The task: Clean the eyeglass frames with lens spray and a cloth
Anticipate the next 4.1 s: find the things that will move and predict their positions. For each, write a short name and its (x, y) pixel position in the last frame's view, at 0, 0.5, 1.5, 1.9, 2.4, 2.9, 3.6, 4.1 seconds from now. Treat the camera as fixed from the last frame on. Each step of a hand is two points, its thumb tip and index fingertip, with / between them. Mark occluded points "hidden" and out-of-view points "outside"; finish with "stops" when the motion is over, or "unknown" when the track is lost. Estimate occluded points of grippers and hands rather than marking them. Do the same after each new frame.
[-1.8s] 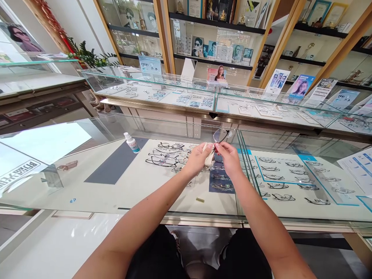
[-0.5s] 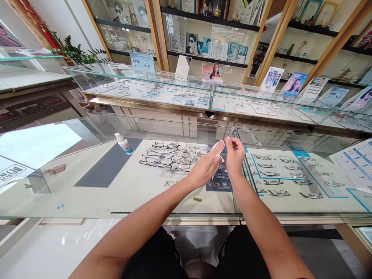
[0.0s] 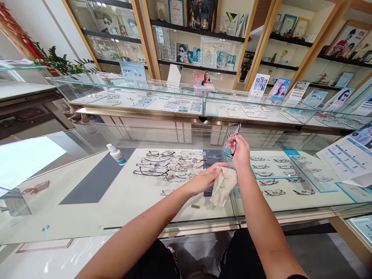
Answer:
black half-rim eyeglasses: (232, 138) (224, 136) (204, 150) (191, 137) (187, 138) (197, 107) (205, 99) (207, 98)
beige cleaning cloth: (223, 185) (225, 193) stops
left hand: (222, 168)/(231, 167) (220, 174)/(216, 191) (206, 153)/(196, 137) (187, 139)/(174, 129) (186, 139)/(171, 129) (191, 112)/(170, 95) (200, 108)/(170, 80) (205, 108)/(173, 80)
right hand: (235, 135)/(233, 140) (229, 142)/(228, 145) (223, 142)/(218, 148) (238, 134)/(237, 141) (228, 108)/(228, 111) (225, 116)/(225, 102) (218, 115)/(233, 97) (222, 113)/(233, 93)

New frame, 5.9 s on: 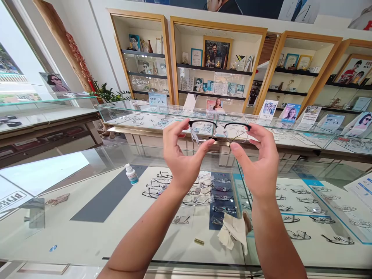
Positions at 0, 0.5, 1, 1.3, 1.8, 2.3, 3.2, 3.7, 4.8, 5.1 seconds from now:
black half-rim eyeglasses: (220, 130) (216, 131) (219, 129) (222, 130) (220, 130) (220, 129) (215, 129) (214, 129) (213, 134) (215, 134)
left hand: (213, 139)/(190, 119) (215, 142)/(186, 122) (212, 137)/(192, 121) (213, 137)/(196, 122) (213, 137)/(194, 121) (214, 137)/(194, 121) (212, 139)/(190, 121) (208, 135)/(188, 120) (206, 138)/(191, 121) (207, 138)/(195, 122)
right hand: (234, 144)/(248, 124) (232, 145)/(240, 126) (236, 144)/(246, 127) (237, 143)/(249, 126) (236, 144)/(246, 127) (236, 144)/(246, 127) (229, 141)/(237, 124) (230, 140)/(239, 122) (242, 135)/(240, 132) (242, 136)/(233, 137)

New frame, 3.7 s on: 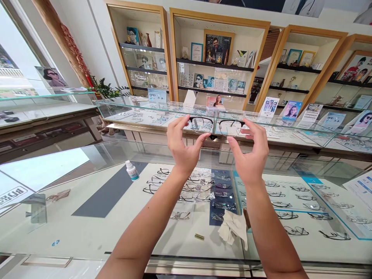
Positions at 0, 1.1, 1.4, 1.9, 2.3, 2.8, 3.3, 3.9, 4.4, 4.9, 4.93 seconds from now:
black half-rim eyeglasses: (216, 126) (215, 131) (217, 131) (220, 145) (223, 144) (220, 143) (220, 135) (176, 174) (165, 194) (167, 197) (167, 198)
left hand: (210, 132)/(189, 116) (207, 135)/(192, 117) (208, 135)/(197, 119) (216, 151)/(217, 130) (218, 148)/(214, 125) (205, 133)/(217, 129) (225, 141)/(220, 144) (167, 176)/(169, 176) (147, 200)/(150, 201) (149, 202)/(150, 204) (149, 202)/(150, 204)
right hand: (233, 138)/(242, 119) (245, 132)/(242, 129) (244, 134)/(236, 134) (225, 149)/(226, 154) (227, 145)/(226, 149) (222, 145)/(221, 148) (222, 142)/(218, 143) (205, 159)/(234, 178) (230, 162)/(237, 176) (232, 163)/(239, 176) (233, 163)/(239, 176)

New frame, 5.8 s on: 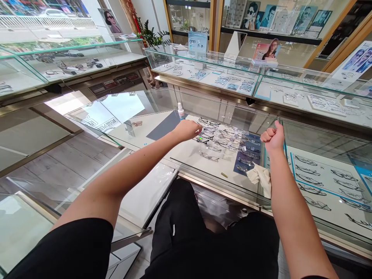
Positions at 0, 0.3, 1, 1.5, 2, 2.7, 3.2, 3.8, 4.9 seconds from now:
black half-rim eyeglasses: (206, 136) (203, 139) (229, 129) (242, 122) (237, 124) hidden hidden hidden hidden
black thin-framed eyeglasses: hidden hidden hidden hidden hidden hidden (204, 141) (231, 116) (257, 124)
left hand: (197, 132)/(197, 133) (194, 138)/(195, 138) (222, 130)/(222, 129) (237, 121)/(239, 121) (233, 121)/(234, 120) (197, 133)/(200, 130) (197, 139)/(197, 140) (232, 116)/(229, 118) (258, 126)/(252, 127)
right hand: (276, 120)/(277, 136) (276, 120)/(276, 135) (275, 119)/(274, 135) (273, 118)/(272, 135) (276, 117)/(273, 135) (285, 120)/(272, 138) (282, 119)/(271, 138) (276, 118)/(269, 137) (258, 129)/(262, 127)

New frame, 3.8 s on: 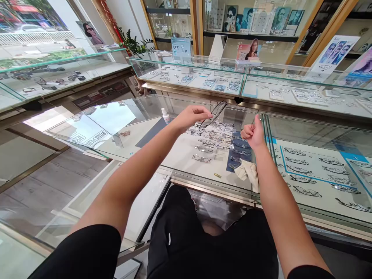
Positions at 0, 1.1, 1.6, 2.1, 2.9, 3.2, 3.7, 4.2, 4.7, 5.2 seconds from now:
black thin-framed eyeglasses: (212, 116) (238, 122) (231, 116) (223, 111) (230, 109) (233, 111) (233, 117) (235, 120) (242, 121) (242, 121)
left hand: (212, 117)/(210, 119) (239, 124)/(235, 125) (232, 116)/(228, 119) (224, 111)/(221, 113) (230, 116)/(229, 119) (230, 119)/(230, 121) (233, 121)/(230, 122) (234, 122)/(232, 123) (171, 121)/(164, 115) (171, 119)/(168, 117)
right hand: (256, 114)/(253, 134) (239, 126)/(244, 124) (244, 123)/(250, 124) (254, 118)/(256, 126) (238, 124)/(240, 109) (246, 120)/(251, 104) (228, 127)/(228, 119) (230, 124)/(229, 123) (241, 124)/(237, 124) (239, 124)/(236, 126)

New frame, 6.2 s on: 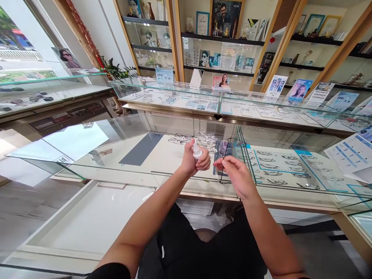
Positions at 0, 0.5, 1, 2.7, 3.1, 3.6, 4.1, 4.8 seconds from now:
beige cleaning cloth: (228, 167) (228, 167) (228, 167) (228, 167) (228, 167) (228, 167) (228, 167) (237, 167)
black thin-framed eyeglasses: (224, 159) (221, 165) (226, 163) (257, 171) (258, 171) (255, 167) (256, 167) (263, 172)
small white spray bottle: (198, 153) hidden hidden (151, 143) stops
left hand: (192, 135)/(198, 162) (218, 154)/(210, 169) (217, 161)/(209, 177) (223, 179)/(228, 186) unknown
right hand: (222, 160)/(219, 164) (221, 170)/(217, 174) (227, 164)/(223, 166) (263, 167)/(259, 168) (263, 167)/(260, 167) (258, 164)/(256, 164) (261, 163)/(257, 163) (267, 167)/(263, 168)

